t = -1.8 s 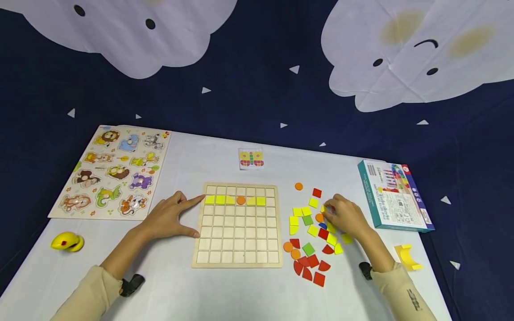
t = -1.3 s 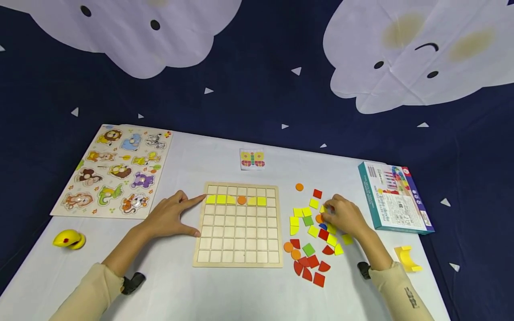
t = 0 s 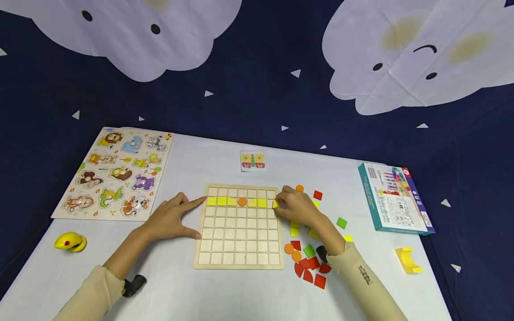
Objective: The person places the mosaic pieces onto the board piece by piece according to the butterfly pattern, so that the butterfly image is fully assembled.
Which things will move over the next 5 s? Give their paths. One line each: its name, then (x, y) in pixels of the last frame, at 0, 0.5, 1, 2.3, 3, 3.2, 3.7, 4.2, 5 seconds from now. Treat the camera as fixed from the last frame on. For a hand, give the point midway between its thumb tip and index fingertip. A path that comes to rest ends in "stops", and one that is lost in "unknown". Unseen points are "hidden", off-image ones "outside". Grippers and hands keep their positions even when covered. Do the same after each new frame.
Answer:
yellow square tile: (295, 224) (295, 224) (295, 224) (294, 222) (275, 215) (263, 212) (231, 209) (210, 209) (208, 209)
right hand: (277, 206) (272, 205) (272, 204) (295, 224) (277, 217) (265, 214) (234, 213) (214, 211) (211, 211)

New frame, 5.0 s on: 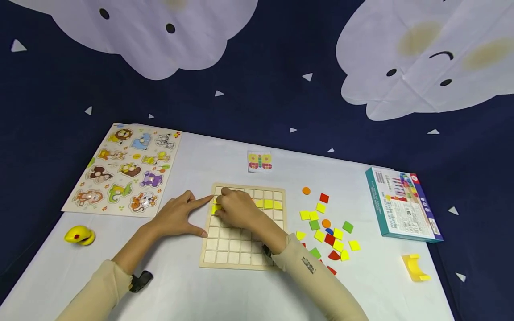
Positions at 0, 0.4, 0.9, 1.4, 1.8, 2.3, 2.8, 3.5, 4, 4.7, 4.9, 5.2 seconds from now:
orange round tile: (306, 191) (306, 191) (307, 190) (306, 191) (294, 193) (262, 202) (237, 210) (227, 211) stops
right hand: (219, 210) (260, 197) (304, 191) (307, 193) (294, 195) (264, 203) (236, 212) (226, 211) (234, 211) (293, 212) (303, 216) (307, 218)

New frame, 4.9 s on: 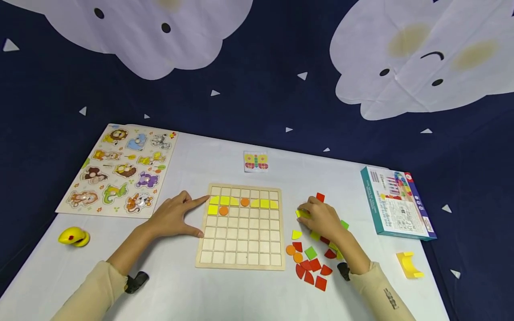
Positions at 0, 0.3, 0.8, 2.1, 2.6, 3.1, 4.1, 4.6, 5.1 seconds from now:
yellow square tile: (300, 214) (302, 214) (300, 214) (241, 212) (233, 211) stops
right hand: (299, 216) (303, 217) (302, 217) (244, 215) (236, 213) (234, 213) (301, 217) (311, 226) (314, 226)

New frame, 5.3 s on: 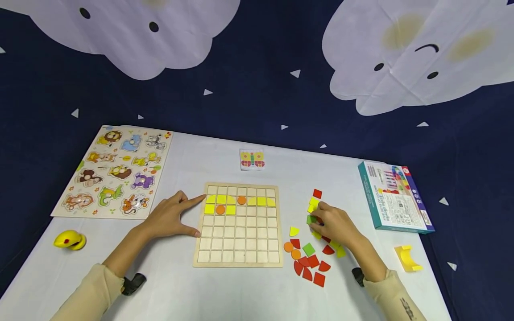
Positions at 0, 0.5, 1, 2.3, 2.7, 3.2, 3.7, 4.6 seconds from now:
green square tile: (310, 219) (286, 214) (260, 212) (240, 210) stops
yellow square tile: (312, 209) (312, 209) (312, 209) (312, 209) (312, 209) (311, 209) (311, 209) (273, 210)
right hand: (310, 223) (289, 215) (261, 214) (244, 212) (272, 211) (308, 212) (315, 214) (277, 212)

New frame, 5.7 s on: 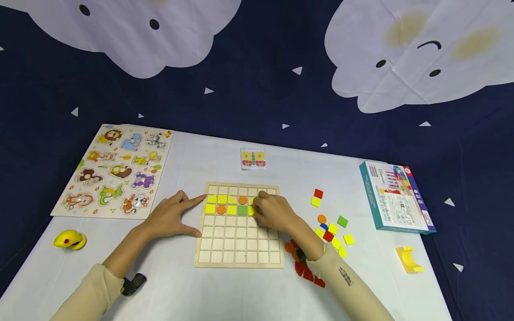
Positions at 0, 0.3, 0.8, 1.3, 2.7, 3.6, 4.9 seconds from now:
orange round tile: (322, 218) (322, 218) (321, 218) (321, 217) (282, 212) (262, 211) (262, 211)
right hand: (256, 213) (260, 212) (285, 211) (314, 217) (284, 214) (263, 212) (317, 204)

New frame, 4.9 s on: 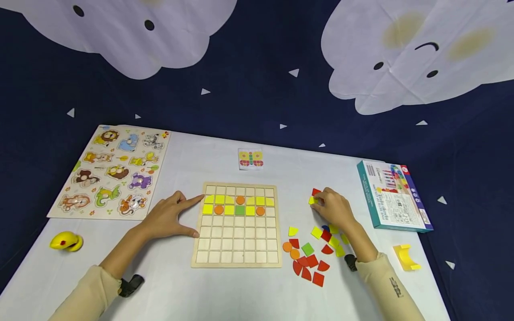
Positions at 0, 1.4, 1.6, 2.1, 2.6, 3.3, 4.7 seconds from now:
yellow square tile: (312, 201) (270, 211) stops
right hand: (314, 203) (272, 212) (269, 211) (270, 212) (280, 214) (293, 232) (294, 233)

